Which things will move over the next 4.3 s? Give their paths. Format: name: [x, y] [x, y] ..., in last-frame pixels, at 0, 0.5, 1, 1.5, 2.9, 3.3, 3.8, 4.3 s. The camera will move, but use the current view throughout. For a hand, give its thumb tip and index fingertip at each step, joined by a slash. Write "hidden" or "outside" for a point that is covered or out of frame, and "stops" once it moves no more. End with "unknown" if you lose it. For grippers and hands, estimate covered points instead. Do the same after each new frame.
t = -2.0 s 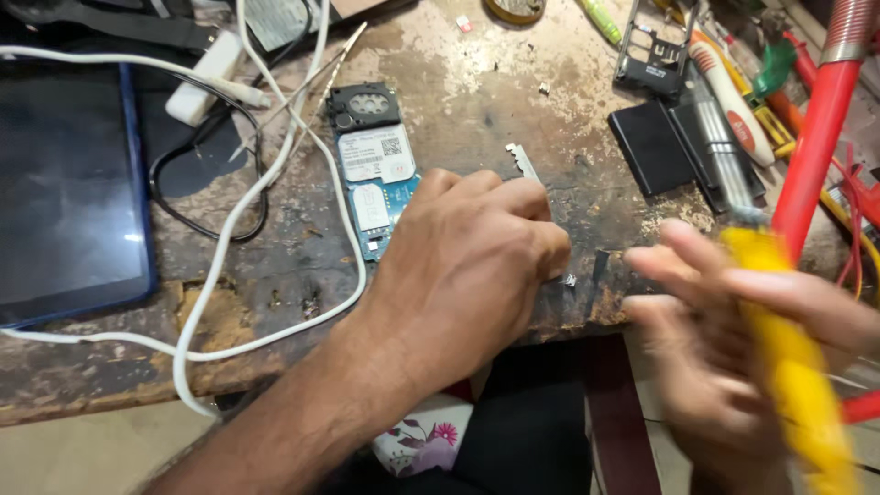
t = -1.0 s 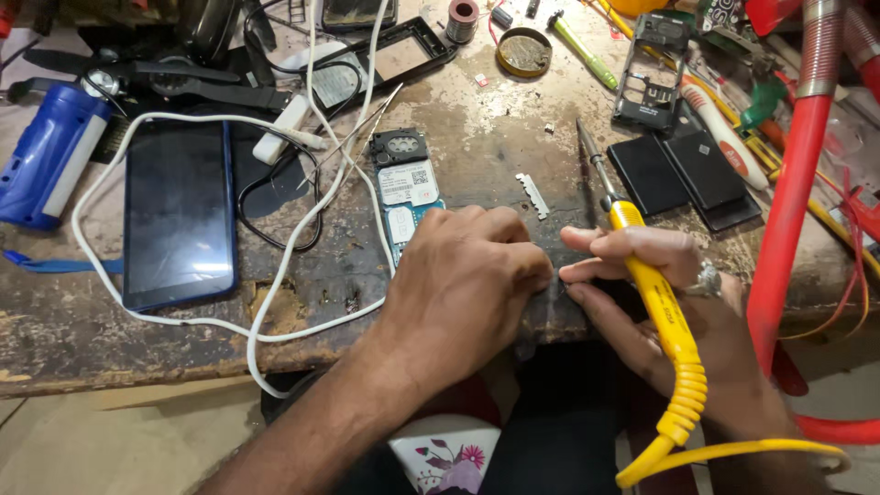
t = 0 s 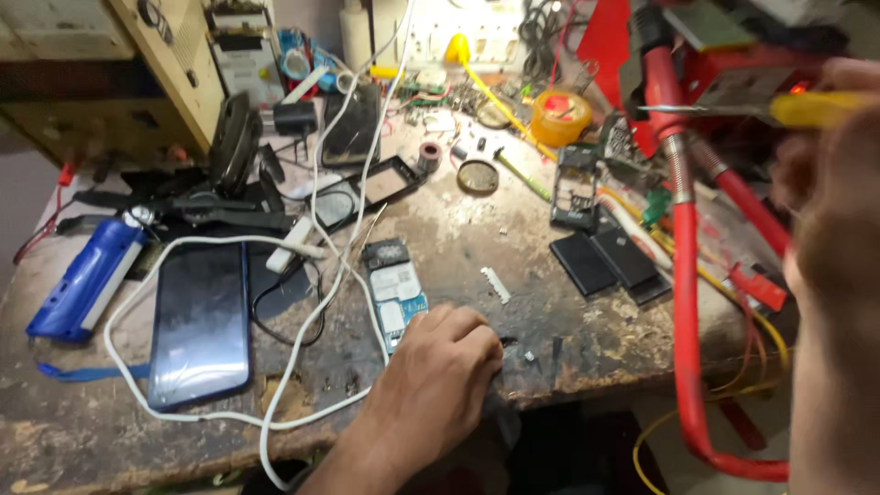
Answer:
yellow soldering iron: [811, 109] outside [581, 60] hidden hidden hidden hidden hidden
half razor blade: [495, 285] [495, 285] [495, 285] [484, 260] [510, 338] [510, 337] [510, 338] hidden
left hand: [496, 361]/[491, 359] [467, 352]/[460, 350] [455, 334]/[450, 333] [453, 328]/[451, 326] [466, 328]/[464, 331] [465, 327]/[464, 330] [466, 326]/[467, 327] [466, 203]/[457, 209]
right hand: [837, 131]/[797, 115] outside/[640, 6] [509, 184]/[517, 163] [478, 270]/[471, 243] [500, 337]/[504, 321] [499, 335]/[504, 322] [504, 335]/[507, 326] [537, 284]/[541, 268]

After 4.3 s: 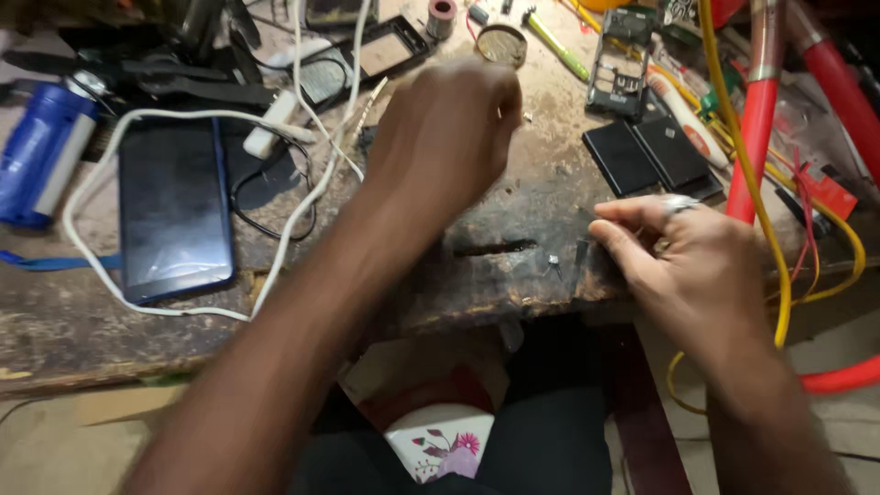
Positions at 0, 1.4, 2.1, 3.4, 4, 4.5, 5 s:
tiny metal charging connector: [553, 258] [537, 269] hidden [566, 323] [560, 335] [566, 336] [579, 338]
left hand: [514, 116]/[501, 125] [499, 282]/[499, 259] [550, 274]/[551, 279] [538, 304]/[549, 321] [555, 317]/[559, 334] [561, 317]/[561, 337] [566, 317]/[568, 338]
right hand: [600, 228]/[606, 207] [562, 265]/[544, 258] [561, 286]/[568, 265] [579, 325]/[590, 304] [577, 333]/[591, 318] [581, 337]/[596, 324] [589, 339]/[607, 331]

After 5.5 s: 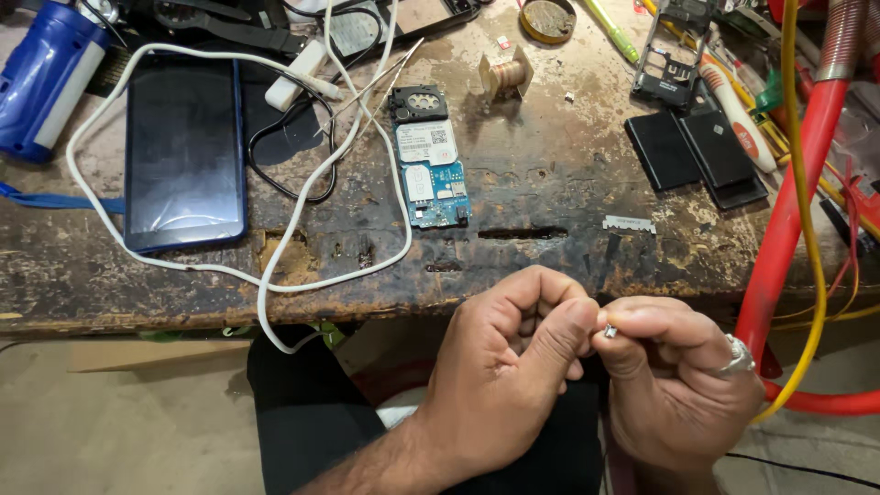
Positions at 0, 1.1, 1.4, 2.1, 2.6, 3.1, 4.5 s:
tiny metal charging connector: [609, 331] [631, 304] [626, 304] [622, 299] [615, 303] [593, 280] [516, 318]
blue phone circuit board: [429, 157] [453, 202] [474, 220] [477, 205] [481, 208] [472, 217] [479, 258]
left hand: [580, 306]/[583, 325] [478, 301]/[469, 242] [486, 296]/[480, 248] [484, 269]/[485, 262] [477, 236]/[484, 224] [491, 333]/[487, 252] [496, 331]/[488, 223]
right hand: [608, 331]/[629, 325] [629, 309]/[641, 293] [622, 311]/[635, 294] [619, 306]/[632, 288] [613, 308]/[627, 288] [597, 286]/[608, 274] [534, 327]/[528, 309]

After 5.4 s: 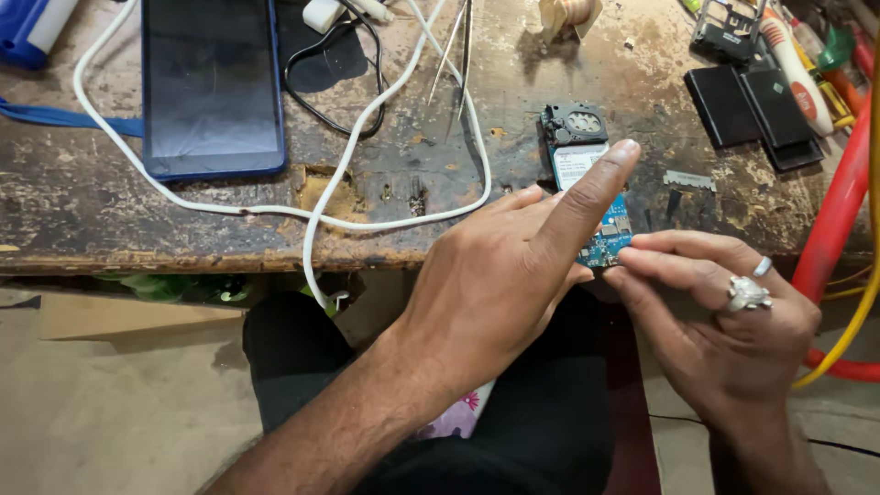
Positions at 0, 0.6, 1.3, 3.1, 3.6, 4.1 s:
blue phone circuit board: [587, 183] [586, 181] [585, 182] [587, 183] [580, 190] [572, 195]
left hand: [584, 279]/[625, 143] [586, 268]/[624, 137] [590, 264]/[621, 138] [585, 274]/[623, 140] [577, 286]/[619, 159] [598, 304]/[559, 136]
right hand: [618, 274]/[633, 250] [615, 270]/[628, 246] [612, 271]/[625, 248] [640, 286]/[674, 259] outside [820, 284]/[848, 273]

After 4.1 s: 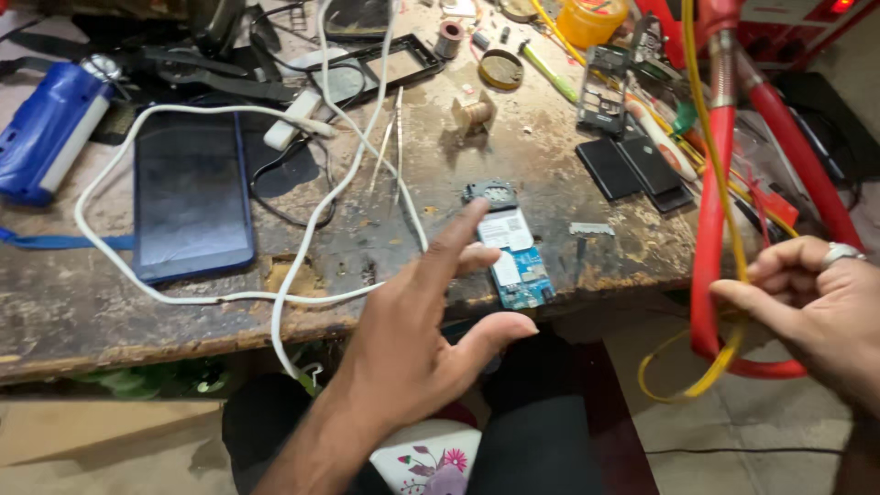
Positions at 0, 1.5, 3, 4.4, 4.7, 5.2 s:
metal tweezers: [392, 140] hidden [357, 428] [424, 293] [484, 236] [480, 241]
hot air gun with red hose: [719, 28] [856, 208] [515, 422] [500, 365] [508, 340] [510, 338]
left hand: [524, 332]/[472, 204] [432, 170]/[393, 122] [430, 410]/[396, 378] [466, 316]/[461, 287] [501, 258]/[497, 229] [500, 263]/[493, 236]
right hand: [727, 295]/[746, 283] [863, 226]/outside [487, 430]/[507, 394] [469, 369]/[491, 350] [475, 345]/[493, 331] [478, 342]/[495, 322]

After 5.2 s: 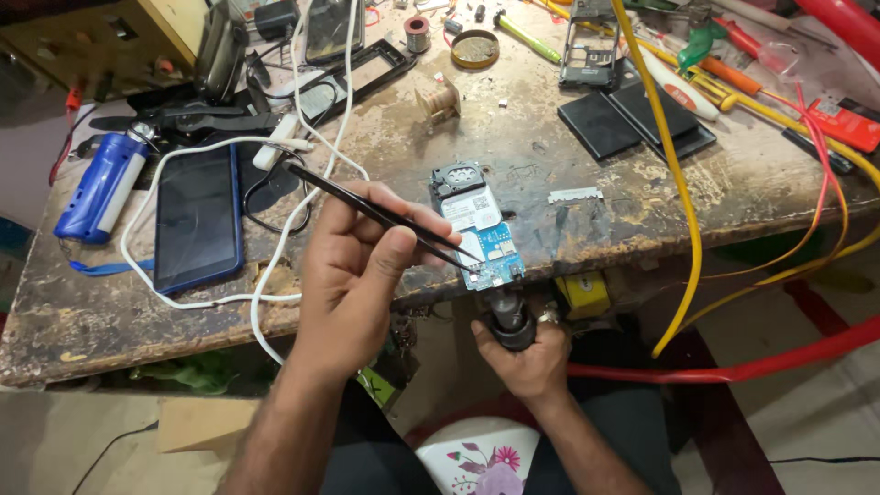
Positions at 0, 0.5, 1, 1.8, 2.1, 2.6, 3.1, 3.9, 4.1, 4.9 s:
metal tweezers: [382, 213] [392, 219] [395, 224] [401, 226] [398, 223] [405, 225] [406, 226] [409, 224] [404, 224] [402, 257]
left hand: [408, 233]/[401, 207] [423, 239]/[415, 214] [422, 244]/[414, 217] [431, 246]/[425, 222] [427, 244]/[425, 220] [431, 245]/[429, 224] [436, 246]/[434, 226] [436, 245]/[434, 224] [432, 246]/[427, 220] [436, 276]/[420, 245]

